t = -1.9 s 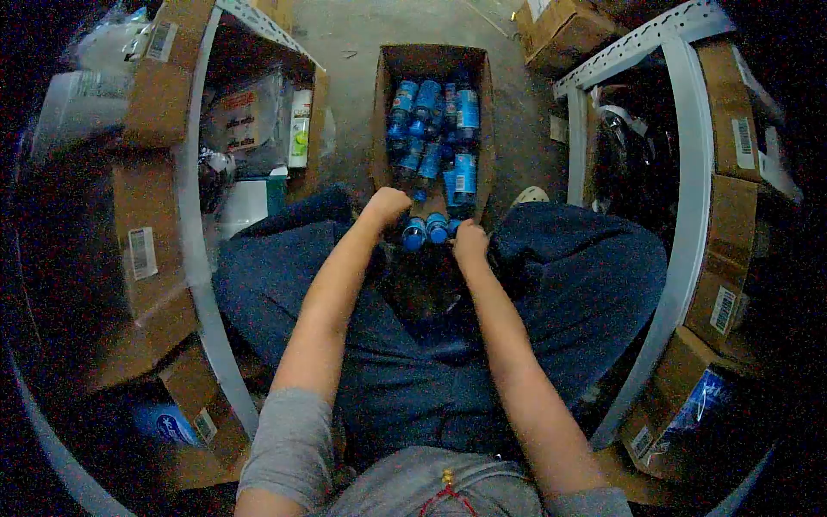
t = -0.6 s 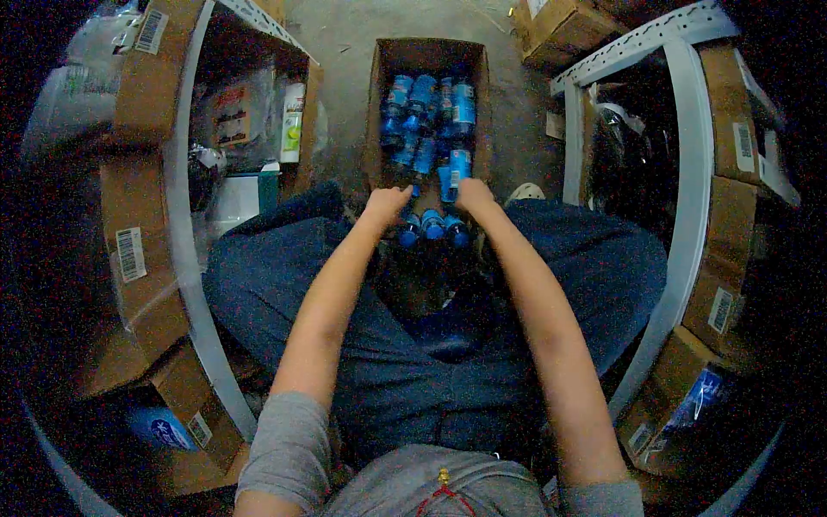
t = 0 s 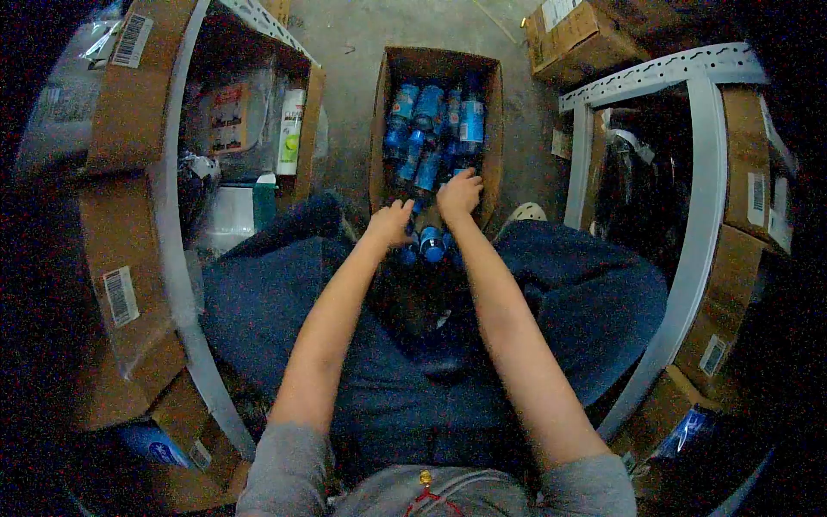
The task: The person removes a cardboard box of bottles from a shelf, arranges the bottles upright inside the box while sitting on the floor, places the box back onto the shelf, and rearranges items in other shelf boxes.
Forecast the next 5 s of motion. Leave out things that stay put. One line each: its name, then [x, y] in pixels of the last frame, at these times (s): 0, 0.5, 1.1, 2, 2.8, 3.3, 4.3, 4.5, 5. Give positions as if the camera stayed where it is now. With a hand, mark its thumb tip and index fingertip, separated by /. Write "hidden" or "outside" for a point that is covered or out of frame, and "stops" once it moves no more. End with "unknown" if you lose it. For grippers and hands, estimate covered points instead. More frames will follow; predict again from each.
blue-capped water bottle: [463, 174] [453, 187] [439, 209] hidden hidden [434, 225] stops
blue-capped water bottle: hidden hidden hidden [448, 198] hidden hidden hidden hidden [458, 227]
blue-capped water bottle: [412, 212] [409, 205] [409, 214] hidden [400, 218] [401, 222] [402, 229] stops
left hand: [407, 239]/[409, 202] [415, 196]/[410, 187] [404, 203]/[400, 197] [442, 232]/[442, 209] [440, 238]/[439, 208] [445, 210]/[431, 204] [407, 189]/[402, 181] [411, 186]/[412, 171] [408, 192]/[403, 185]
right hand: [448, 183]/[477, 169] [439, 185]/[476, 178] [427, 226]/[432, 196] [451, 197]/[461, 182] [438, 196]/[444, 158] [459, 222]/[455, 207] [416, 195]/[418, 199] [410, 196]/[415, 199] [413, 198]/[420, 194]

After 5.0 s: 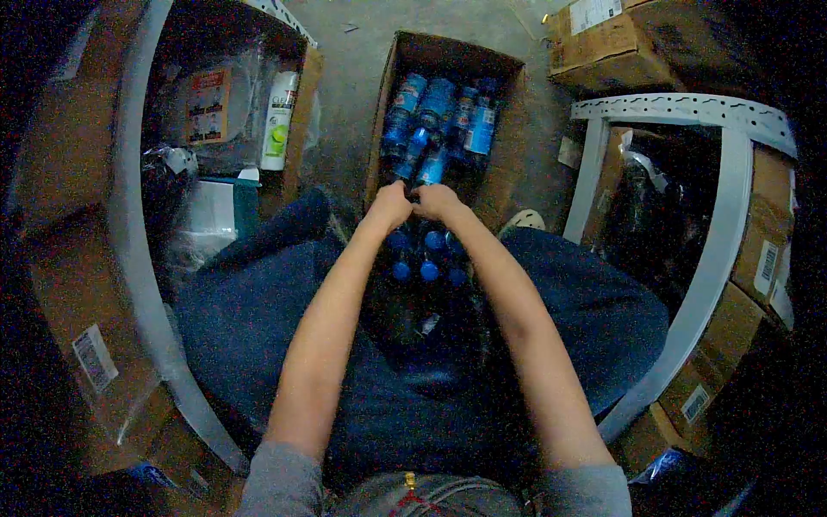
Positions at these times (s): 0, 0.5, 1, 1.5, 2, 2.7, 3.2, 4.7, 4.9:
blue-capped water bottle: [433, 169] [451, 203] [449, 208] [454, 212] stops
blue-capped water bottle: [481, 128] [481, 128] [481, 128] [477, 135] [475, 154] [423, 191] [420, 201] [426, 209] [426, 209]
blue-capped water bottle: [464, 111] [464, 111] [464, 111] [464, 111] [464, 111] [464, 111] [464, 111] [451, 175] [445, 182]
left hand: [407, 200]/[402, 191] [407, 205]/[406, 194] [406, 208]/[403, 199] [427, 198]/[427, 186] [427, 199]/[426, 188] [392, 159]/[397, 165] [387, 154]/[396, 164] [398, 156]/[401, 169] [399, 158]/[402, 173]
right hand: [412, 205]/[419, 200] [454, 206]/[455, 205] [442, 210]/[453, 205] [472, 98]/[483, 82] [472, 104]/[481, 104] [420, 183]/[421, 171] [421, 202]/[424, 194] [446, 165]/[456, 158] [444, 201]/[445, 183]

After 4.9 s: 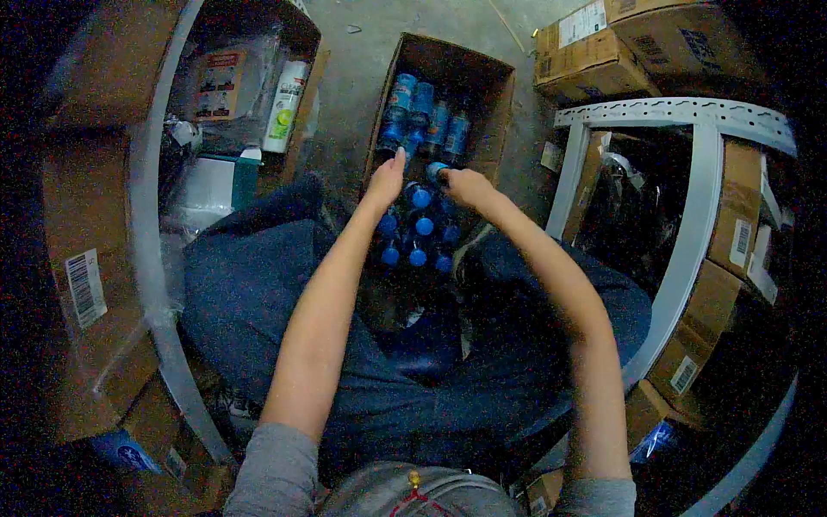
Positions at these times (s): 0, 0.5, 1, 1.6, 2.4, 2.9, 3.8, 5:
blue-capped water bottle: [441, 174] [448, 176] [457, 178] [467, 180] hidden hidden hidden hidden
blue-capped water bottle: [421, 105] [421, 105] [421, 105] [425, 112] [444, 172] [437, 179] stops
blue-capped water bottle: [401, 96] [401, 96] [401, 96] [401, 96] [421, 160] [416, 174] hidden hidden
blue-capped water bottle: hidden hidden hidden hidden [438, 106] [438, 106] [431, 100] [402, 185]
left hand: [401, 148]/[400, 164] [406, 158]/[404, 171] [416, 162]/[403, 150] [416, 165]/[405, 157] [435, 164]/[429, 148] [429, 174]/[422, 163] [433, 121]/[416, 114] [405, 142]/[414, 156]
right hand: [440, 190]/[440, 175] [442, 182]/[453, 175] [431, 142]/[439, 128] [422, 136]/[444, 128] [448, 181]/[461, 162] [441, 192]/[452, 171] [429, 129]/[444, 124] [396, 204]/[404, 195]

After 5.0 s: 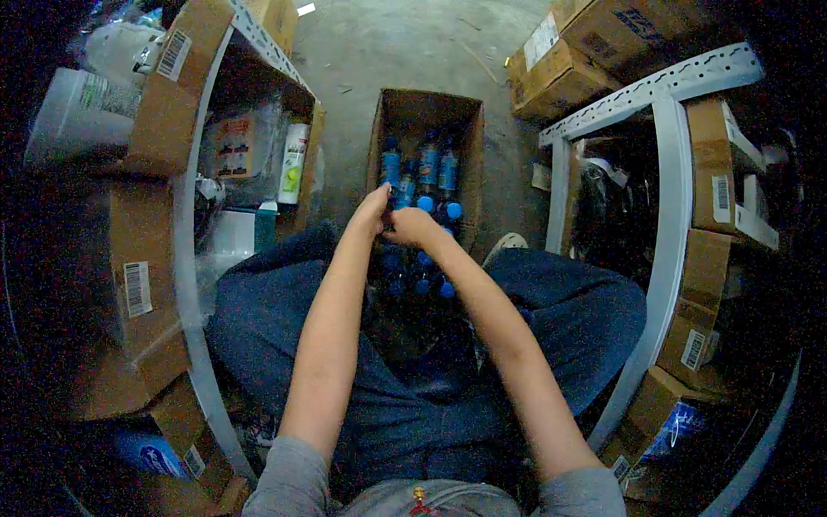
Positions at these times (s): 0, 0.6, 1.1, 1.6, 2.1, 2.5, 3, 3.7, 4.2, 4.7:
blue-capped water bottle: [407, 185] [407, 185] [407, 175] [406, 167] [407, 166] [411, 178] [401, 211] stops
left hand: [391, 183]/[401, 194] [388, 184]/[398, 195] [403, 172]/[396, 162] [418, 162]/[415, 156] [419, 161]/[414, 155] [422, 186]/[421, 166] [408, 208]/[404, 202] [410, 159]/[399, 144] [412, 161]/[411, 140] [416, 171]/[412, 154]
right hand: [388, 236]/[395, 228] [388, 228]/[388, 221] [420, 186]/[426, 178] [421, 178]/[425, 172] [420, 176]/[425, 171] [431, 186]/[434, 181] [431, 205]/[436, 194] [434, 169]/[435, 162] [434, 163]/[436, 160] [434, 178]/[436, 175]

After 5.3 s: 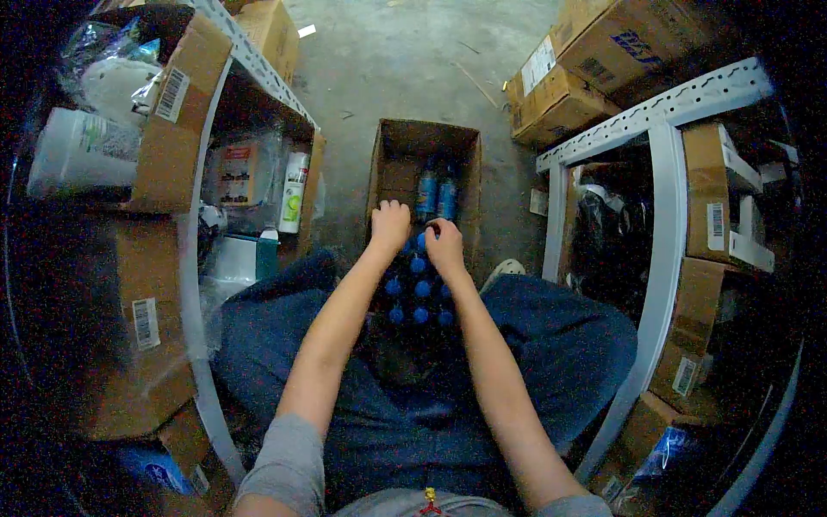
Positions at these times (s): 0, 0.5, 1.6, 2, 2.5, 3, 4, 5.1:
blue-capped water bottle: [426, 193] [425, 187] [407, 202] [413, 215] hidden hidden hidden [413, 221]
blue-capped water bottle: [447, 196] [447, 196] [447, 196] [447, 196] [445, 201] [443, 207] [442, 222] [444, 223]
left hand: [406, 225]/[399, 212] [433, 176]/[420, 167] [409, 207]/[413, 188] [427, 219]/[419, 202] [443, 180]/[433, 174] [446, 178]/[440, 172] [431, 229]/[446, 209] [391, 291]/[394, 277]
right hand: [430, 228]/[432, 223] [441, 203]/[443, 199] [441, 218]/[441, 212] [446, 221]/[447, 215] [453, 203]/[453, 198] [441, 201]/[442, 197] [483, 221]/[484, 214] [441, 300]/[450, 285]

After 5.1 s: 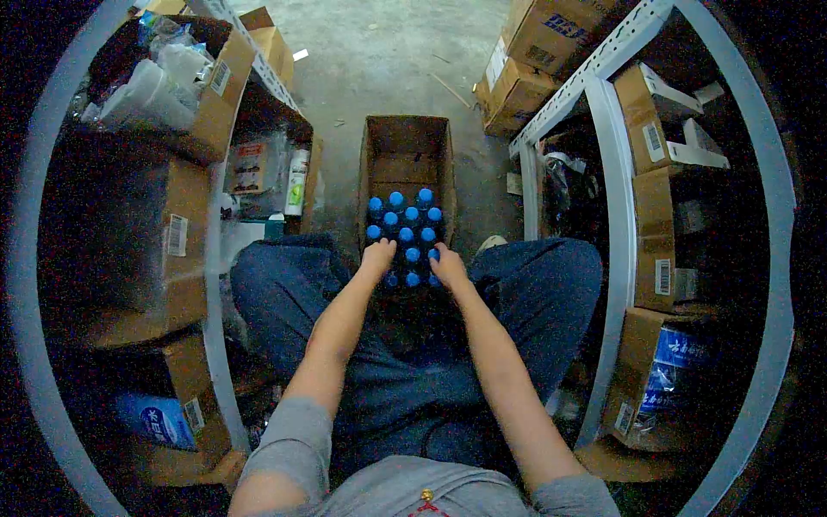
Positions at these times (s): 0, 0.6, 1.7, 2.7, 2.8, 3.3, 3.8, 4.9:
open cardboard box: [407, 204] [407, 204] [407, 206] [410, 211] [408, 212] [435, 141] outside hidden
left hand: [387, 259]/[389, 246] [392, 252]/[395, 239] [367, 203]/[341, 206] [366, 217]/[356, 230] [365, 214]/[354, 227] [352, 108]/[330, 123] unknown
right hand: [432, 260]/[439, 247] [431, 261]/[437, 248] [451, 216]/[461, 224] [449, 211]/[454, 221] [450, 208]/[457, 218] [509, 130]/[525, 152] unknown

